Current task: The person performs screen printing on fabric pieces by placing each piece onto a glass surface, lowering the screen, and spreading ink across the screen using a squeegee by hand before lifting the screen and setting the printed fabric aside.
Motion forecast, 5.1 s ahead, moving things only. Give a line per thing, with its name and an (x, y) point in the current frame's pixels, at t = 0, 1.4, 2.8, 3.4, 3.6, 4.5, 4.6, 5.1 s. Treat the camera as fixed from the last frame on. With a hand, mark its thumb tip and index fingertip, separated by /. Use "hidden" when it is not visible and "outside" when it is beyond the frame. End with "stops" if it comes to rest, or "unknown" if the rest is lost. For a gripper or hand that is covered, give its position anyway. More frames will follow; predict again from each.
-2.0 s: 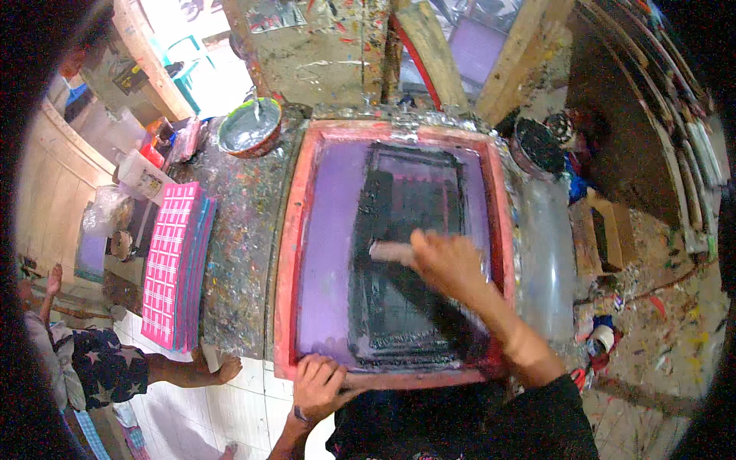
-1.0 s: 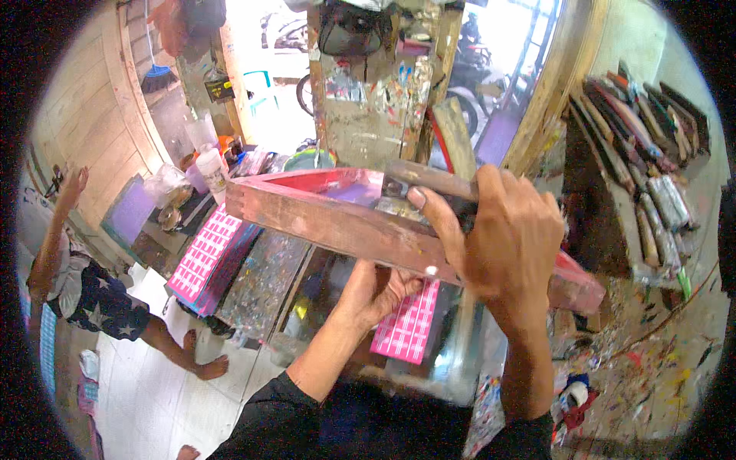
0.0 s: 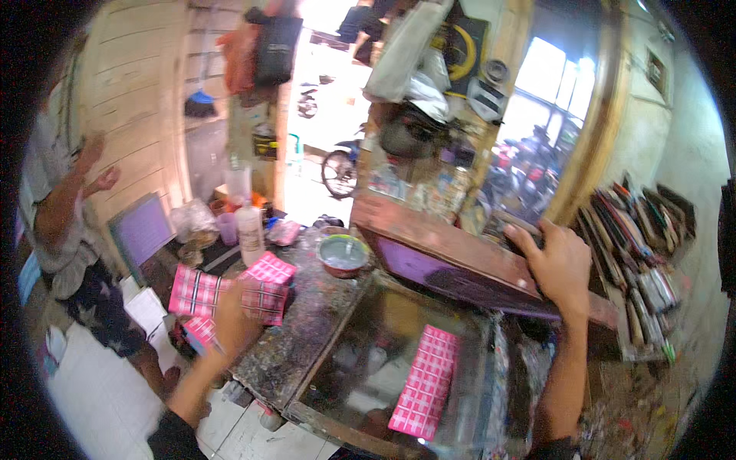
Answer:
red wooden screen frame with purple mesh: (471, 267) (490, 247) (482, 247) (431, 334) (417, 367) (412, 370) stops
wooden squeegee: (529, 232) hidden hidden (490, 341) (419, 418) (439, 326) (444, 310) (418, 428)
clear plastic sheet with black grid lines: hidden (437, 394) (427, 394) (502, 397) (525, 396) stops
pink plaid fabric strip: (228, 297) (146, 177) stops
pink plaid fabric strip: (425, 382) (433, 377) (422, 385) (423, 405) hidden hidden hidden hidden
left hand: (268, 311)/(272, 298) (386, 432)/(395, 406) (381, 436)/(389, 407) (392, 379)/(382, 355) (355, 433)/(354, 422) (325, 443)/(352, 450) stops
right hand: (518, 234)/(546, 244) (523, 172)/(529, 169) (504, 178)/(524, 175) (476, 337)/(501, 335) (411, 427)/(428, 413) (439, 329)/(446, 317) (440, 316)/(448, 305) (416, 430)/(426, 426)

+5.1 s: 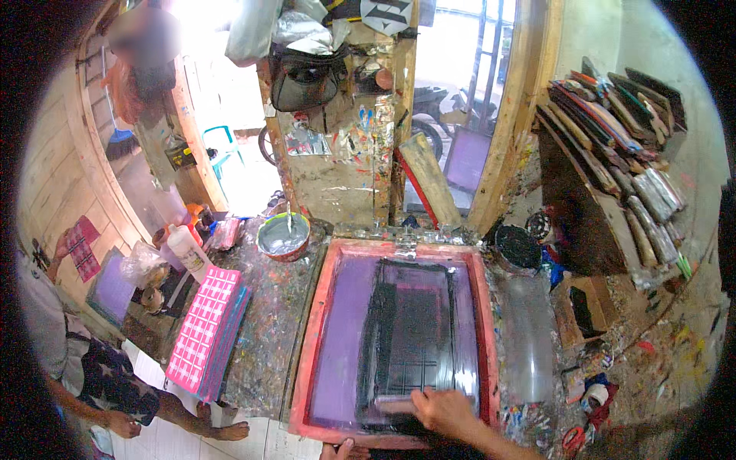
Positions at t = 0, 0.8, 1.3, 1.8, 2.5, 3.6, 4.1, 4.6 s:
red wooden screen frame with purple mesh: (397, 336) (379, 324) (407, 207) (393, 185) (426, 184) (432, 180) hidden hidden
wooden squeegee: (414, 406) (454, 306) hidden hidden hidden hidden hidden hidden
clear plastic sheet with black grid lines: (527, 339) hidden hidden (432, 341) (426, 352) (431, 351) (425, 353) (424, 354)
pink plaid fabric strip: hidden hidden (315, 342) (204, 327) (204, 327) hidden hidden hidden
left hand: (343, 439)/(363, 438) (406, 320)/(419, 316) (248, 340)/(249, 337) (395, 417)/(400, 397) (392, 413)/(391, 382) (391, 411)/(390, 383) (387, 411)/(385, 382) (388, 406)/(380, 377)
right hand: (412, 409)/(422, 401) (443, 318)/(492, 304) (456, 127)/(496, 133) (453, 113)/(459, 93) (444, 71)/(469, 78) (461, 78)/(481, 87) unknown

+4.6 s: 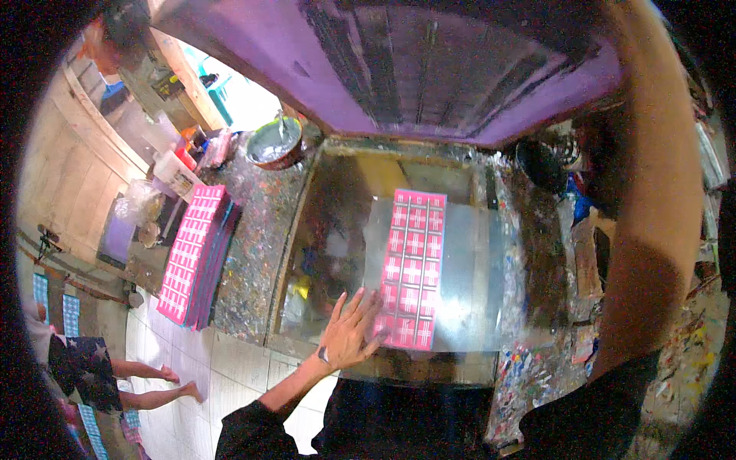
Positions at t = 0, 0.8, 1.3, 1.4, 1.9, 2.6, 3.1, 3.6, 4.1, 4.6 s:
red wooden screen frame with purple mesh: hidden (401, 264) (396, 257) (398, 256) (398, 259) (397, 254) (359, 208) (407, 41) (405, 57) (423, 55)
wooden squeegee: hidden (400, 324) (417, 192) (417, 195) (414, 173) (403, 354) (447, 134) hidden hidden hidden
clear plastic sheet with black grid lines: (432, 274) (545, 265) (545, 265) (545, 265) (545, 265) (545, 265) hidden hidden hidden (439, 263)
pink plaid fabric strip: (413, 269) hidden hidden hidden hidden hidden (409, 245) (292, 264) (173, 269) (173, 269)
blue plaid fabric strip: hidden hidden hidden hidden hidden hidden (366, 335) (366, 335) (366, 335) (408, 282)
left hand: (384, 332)/(379, 298) (326, 366)/(322, 349) (337, 369)/(337, 362) (343, 371)/(344, 365) (337, 373)/(341, 370) (321, 370)/(326, 352) (403, 225)/(419, 222) (232, 259)/(231, 252) (391, 302)/(398, 273) (403, 330)/(399, 298)

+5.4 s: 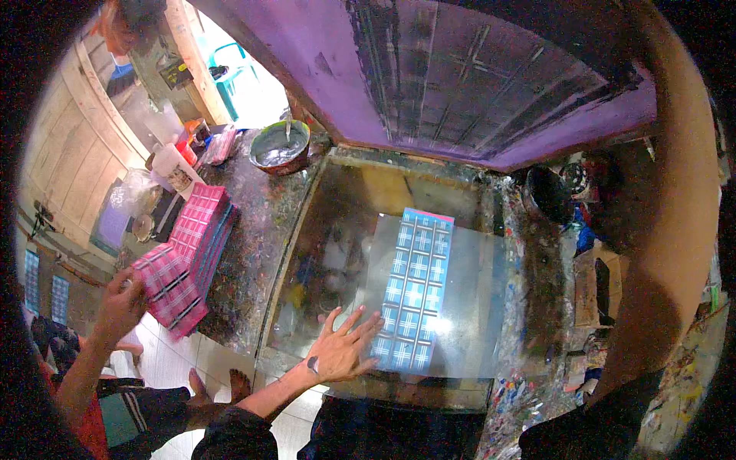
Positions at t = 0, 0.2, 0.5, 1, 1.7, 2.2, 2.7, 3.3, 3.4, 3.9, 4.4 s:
red wooden screen frame with purple mesh: (449, 75) (452, 77) (457, 80) (466, 85) (399, 286) (393, 276) (402, 276) (394, 280) (391, 282) (401, 279) (410, 274)
wooden squeegee: hidden hidden hidden hidden (395, 361) (432, 205) (440, 188) (428, 197) (417, 233) (395, 377) (453, 261)
clear plastic sheet with black grid lines: (435, 294) (437, 294) (431, 296) (442, 298) (547, 286) (547, 286) (547, 286) (547, 286) (547, 286) (547, 286) hidden
left hand: (376, 357)/(379, 321) (376, 359)/(381, 321) (375, 354)/(380, 318) (406, 349)/(401, 314) (328, 388)/(324, 368) (339, 393)/(339, 381) (339, 395)/(343, 390) (336, 400)/(339, 395) (337, 403)/(340, 401) (327, 395)/(335, 391) (377, 259)/(399, 252)

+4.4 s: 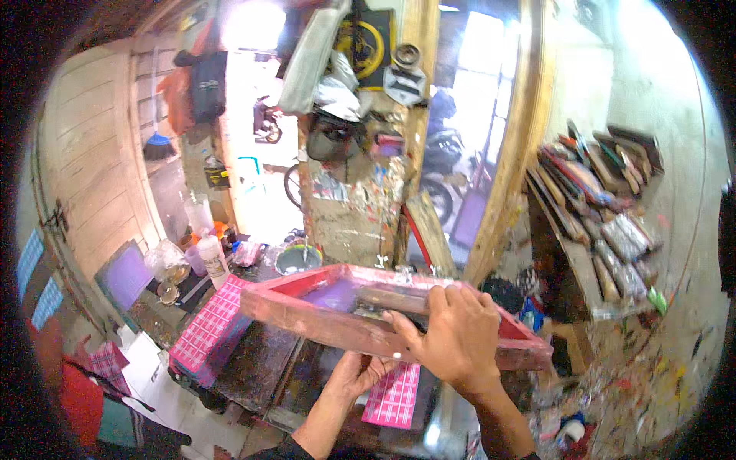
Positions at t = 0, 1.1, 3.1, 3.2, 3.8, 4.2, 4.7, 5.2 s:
red wooden screen frame with purple mesh: (391, 310) (394, 226) (426, 224) (421, 222) (383, 359) (383, 363) (386, 368) (385, 370)
wooden squeegee: (408, 305) hidden hidden hidden (386, 396) (378, 374) (400, 323) (393, 378)
clear plastic sheet with black grid lines: hidden (413, 380) (416, 377) (419, 377) (498, 360) stops
pink plaid fabric strip: (393, 393) (393, 393) (399, 349) (277, 304) stops
left hand: (372, 336)/(387, 333) (343, 416)/(346, 402) (366, 415)/(367, 391) (370, 413)/(368, 390) (319, 415)/(322, 406) (328, 436)/(329, 433) (335, 447)/(337, 448) (326, 445)/(330, 450)
right hand: (394, 317)/(437, 310) (440, 152)/(444, 145) (458, 133)/(442, 117) (459, 137)/(443, 121) (384, 400)/(406, 387) (376, 377)/(384, 369) (402, 328)/(410, 315) (390, 378)/(408, 376)

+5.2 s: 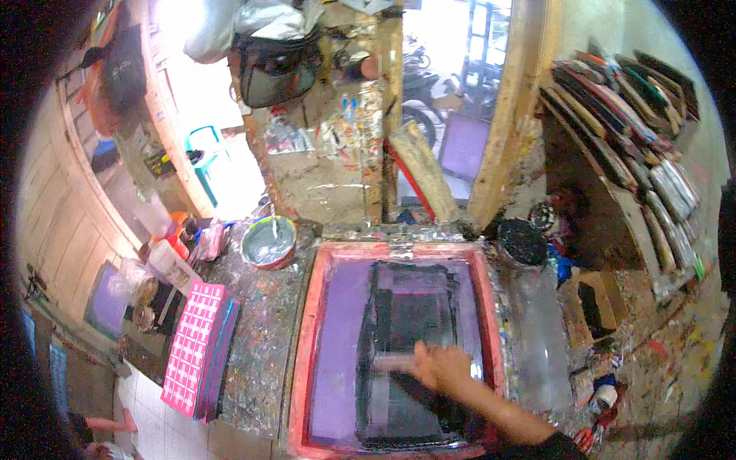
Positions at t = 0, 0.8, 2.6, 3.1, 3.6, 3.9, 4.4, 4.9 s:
red wooden screen frame with purple mesh: (397, 345) (381, 375) hidden hidden (431, 189) (434, 182) (417, 337) (400, 351)
wooden squeegee: (411, 363) (473, 370) hidden hidden hidden hidden (427, 284) (420, 432)
clear plastic sheet with black grid lines: (538, 336) hidden (431, 357) (431, 356) (436, 355) (438, 354) (533, 338) (533, 338)
blue plaid fabric strip: hidden (425, 409) (416, 356) (415, 355) (416, 355) (421, 355) (420, 399) hidden
left hand: (352, 446)/(357, 447) (393, 355)/(404, 343) (390, 420)/(391, 389) (390, 422)/(391, 390) (388, 422)/(391, 390) (392, 418)/(392, 386) (356, 399)/(348, 361) (354, 451)/(343, 437)
right hand: (407, 365)/(427, 357) (439, 386)/(504, 368) unknown

